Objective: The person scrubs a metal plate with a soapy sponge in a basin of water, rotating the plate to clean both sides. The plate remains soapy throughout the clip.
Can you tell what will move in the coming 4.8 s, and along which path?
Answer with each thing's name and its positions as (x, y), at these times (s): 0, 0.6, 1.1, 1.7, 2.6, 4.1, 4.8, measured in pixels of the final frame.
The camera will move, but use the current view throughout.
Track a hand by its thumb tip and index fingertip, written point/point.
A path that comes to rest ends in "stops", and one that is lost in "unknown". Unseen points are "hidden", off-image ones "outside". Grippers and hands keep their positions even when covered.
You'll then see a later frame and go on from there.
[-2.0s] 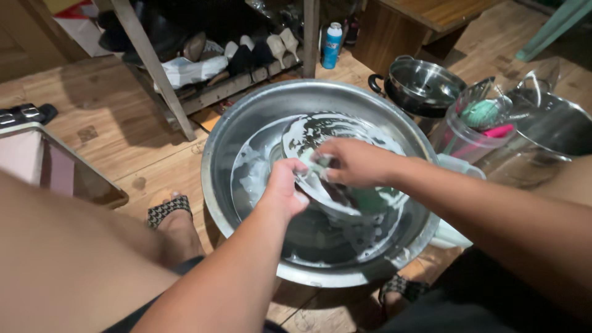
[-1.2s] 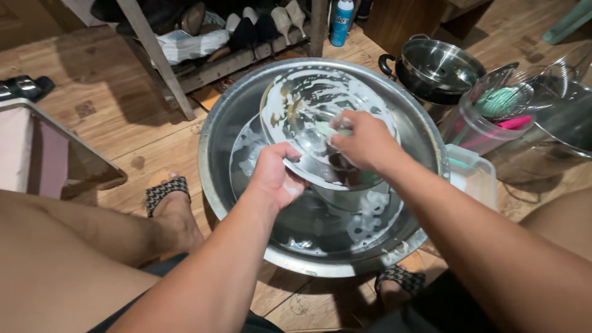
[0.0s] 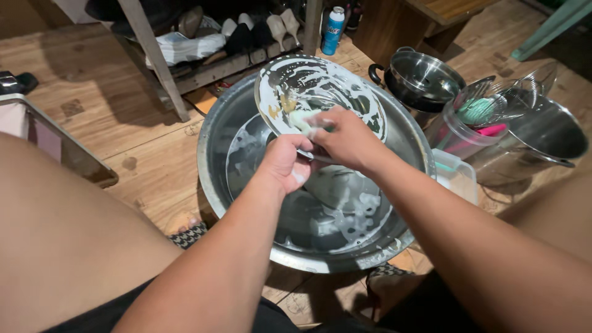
round metal plate (pot lid): (320, 107) (332, 134) (321, 139) (322, 138) (329, 125) (327, 131) (338, 140)
pale green sponge: (305, 123) (339, 150) (327, 152) (331, 155) (331, 143) (339, 147) (328, 154)
left hand: (308, 145)/(319, 131) (324, 153)/(333, 145) (317, 155)/(325, 150) (323, 158)/(328, 153) (319, 151)/(327, 147) (313, 154)/(319, 148) (316, 160)/(323, 149)
right hand: (314, 135)/(309, 123) (349, 161)/(344, 152) (334, 165)/(336, 149) (343, 167)/(336, 155) (344, 152)/(338, 143) (349, 155)/(349, 145) (330, 160)/(321, 148)

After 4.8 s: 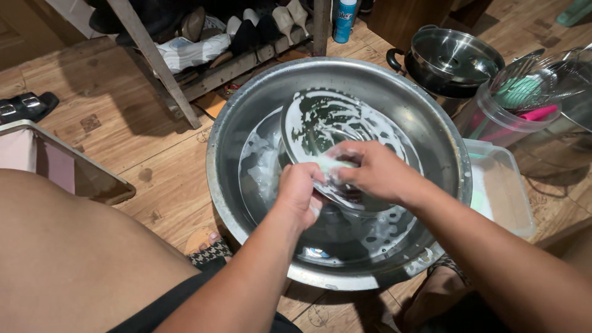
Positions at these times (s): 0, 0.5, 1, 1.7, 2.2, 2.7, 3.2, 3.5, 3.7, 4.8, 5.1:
pale green sponge: (333, 167) (332, 163) (334, 155) (331, 171) (329, 159) (332, 163) (341, 148) (332, 168) (350, 148) (353, 154) (336, 151)
right hand: (336, 175)/(326, 161) (334, 170)/(327, 158) (339, 161)/(333, 152) (335, 179)/(325, 168) (333, 171)/(324, 155) (342, 167)/(333, 160) (345, 162)/(352, 146) (349, 173)/(341, 162) (363, 155)/(359, 143) (360, 164)/(362, 150) (341, 161)/(343, 153)

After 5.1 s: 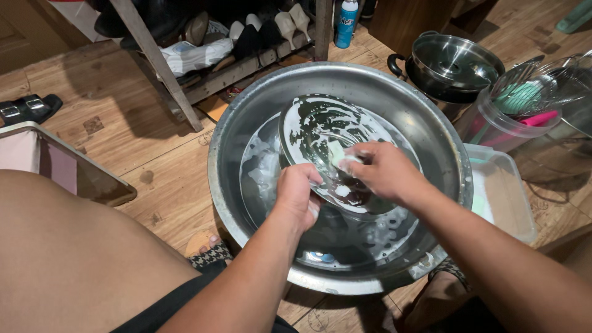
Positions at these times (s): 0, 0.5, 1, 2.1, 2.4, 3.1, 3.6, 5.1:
pale green sponge: (339, 154) (338, 161) (335, 168) (331, 161) (349, 169) (346, 159) (342, 156) (354, 156)
right hand: (343, 165)/(345, 156) (350, 175)/(343, 164) (343, 182)/(334, 167) (343, 170)/(339, 159) (357, 175)/(356, 169) (362, 168)/(356, 156) (355, 164)/(353, 150) (367, 164)/(362, 155)

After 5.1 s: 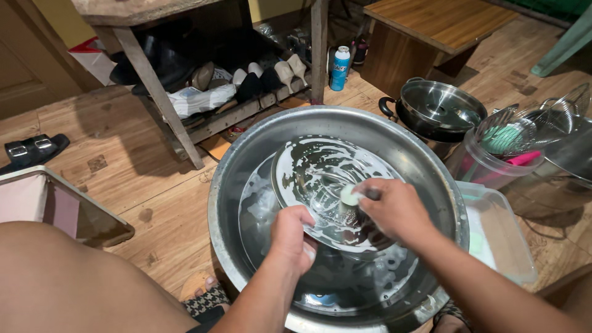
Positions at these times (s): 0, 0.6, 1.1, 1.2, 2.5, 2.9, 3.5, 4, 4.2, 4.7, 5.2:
round metal plate (pot lid): (340, 193) (343, 193) (336, 198) (335, 196) (332, 199) (330, 196) (334, 197) (333, 195) (330, 192) (334, 197) (346, 205)
pale green sponge: (351, 195) (358, 199) (351, 213) (355, 201) (325, 223) (356, 207) (357, 203) (363, 202) (340, 223) (349, 225) (340, 221)
left hand: (310, 216)/(312, 204) (311, 217)/(311, 206) (306, 208)/(307, 205) (306, 210)/(307, 204) (304, 206)/(303, 206) (297, 200)/(302, 195) (291, 192)/(299, 187) (285, 189)/(301, 183) (283, 188)/(300, 184) (283, 190)/(301, 187) (297, 194)/(314, 195)
right hand: (363, 203)/(358, 194) (366, 206)/(368, 197) (363, 225)/(360, 222) (362, 213)/(361, 205) (335, 234)/(327, 227) (362, 219)/(363, 215) (366, 211)/(364, 203) (373, 210)/(372, 202) (348, 230)/(341, 229) (359, 229)/(361, 232) (348, 235)/(348, 224)

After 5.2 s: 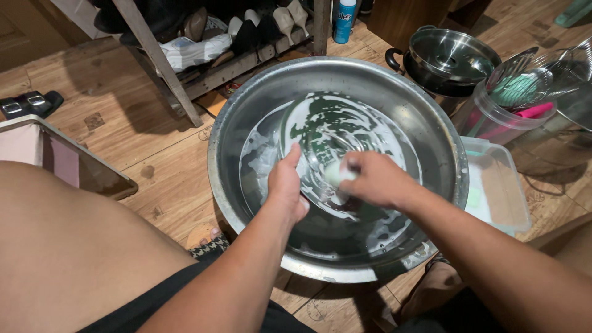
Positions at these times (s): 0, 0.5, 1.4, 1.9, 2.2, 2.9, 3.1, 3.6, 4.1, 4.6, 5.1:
round metal plate (pot lid): (344, 157) (359, 170) (375, 184) (384, 188) (363, 167) (355, 168) (344, 162) (332, 170) (336, 182) (326, 186) (326, 186)
pale green sponge: (338, 173) (333, 150) (333, 164) (347, 142) (351, 147) (353, 146) (352, 137) (351, 140) (340, 165) (337, 159) (356, 140)
left hand: (294, 146)/(312, 148) (313, 148)/(327, 151) (346, 191)/(350, 175) (355, 192)/(358, 176) (338, 174)/(342, 159) (313, 167)/(310, 128) (343, 175)/(335, 162) (329, 170)/(325, 168) (327, 182)/(321, 176) (341, 183)/(329, 168) (339, 185)/(332, 165)
right hand: (345, 187)/(345, 177) (335, 165)/(337, 144) (339, 176)/(328, 162) (354, 156)/(346, 145) (360, 158)/(358, 145) (352, 153)/(350, 149) (352, 147)/(351, 144) (353, 145)/(349, 145) (351, 175)/(343, 159) (347, 162)/(344, 147) (355, 151)/(358, 136)

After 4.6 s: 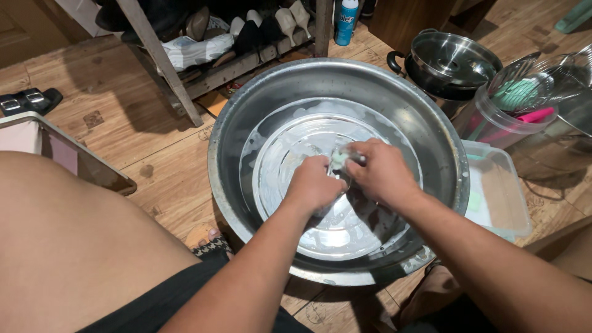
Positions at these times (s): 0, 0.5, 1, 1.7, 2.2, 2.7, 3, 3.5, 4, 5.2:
round metal plate (pot lid): (327, 187) (328, 187) (317, 179) (323, 181) (322, 180) (321, 182) (310, 175) (314, 173) (316, 176) (324, 182)
pale green sponge: (339, 160) (358, 142) (370, 151) (354, 138) (356, 137) (360, 136) (347, 156) (339, 159) (339, 156) (358, 142)
left hand: (343, 184)/(331, 169) (341, 186)/(334, 167) (342, 191)/(326, 163) (346, 190)/(330, 161) (346, 190)/(329, 161) (346, 188)/(325, 163) (335, 178)/(311, 159) (338, 176)/(315, 157) (341, 179)/(320, 159) (335, 195)/(335, 163)
right hand: (349, 164)/(346, 148) (358, 152)/(360, 138) (365, 158)/(376, 147) (354, 148)/(356, 135) (358, 146)/(359, 134) (363, 143)/(366, 128) (352, 165)/(354, 152) (348, 169)/(345, 160) (349, 169)/(345, 160) (364, 153)/(369, 142)

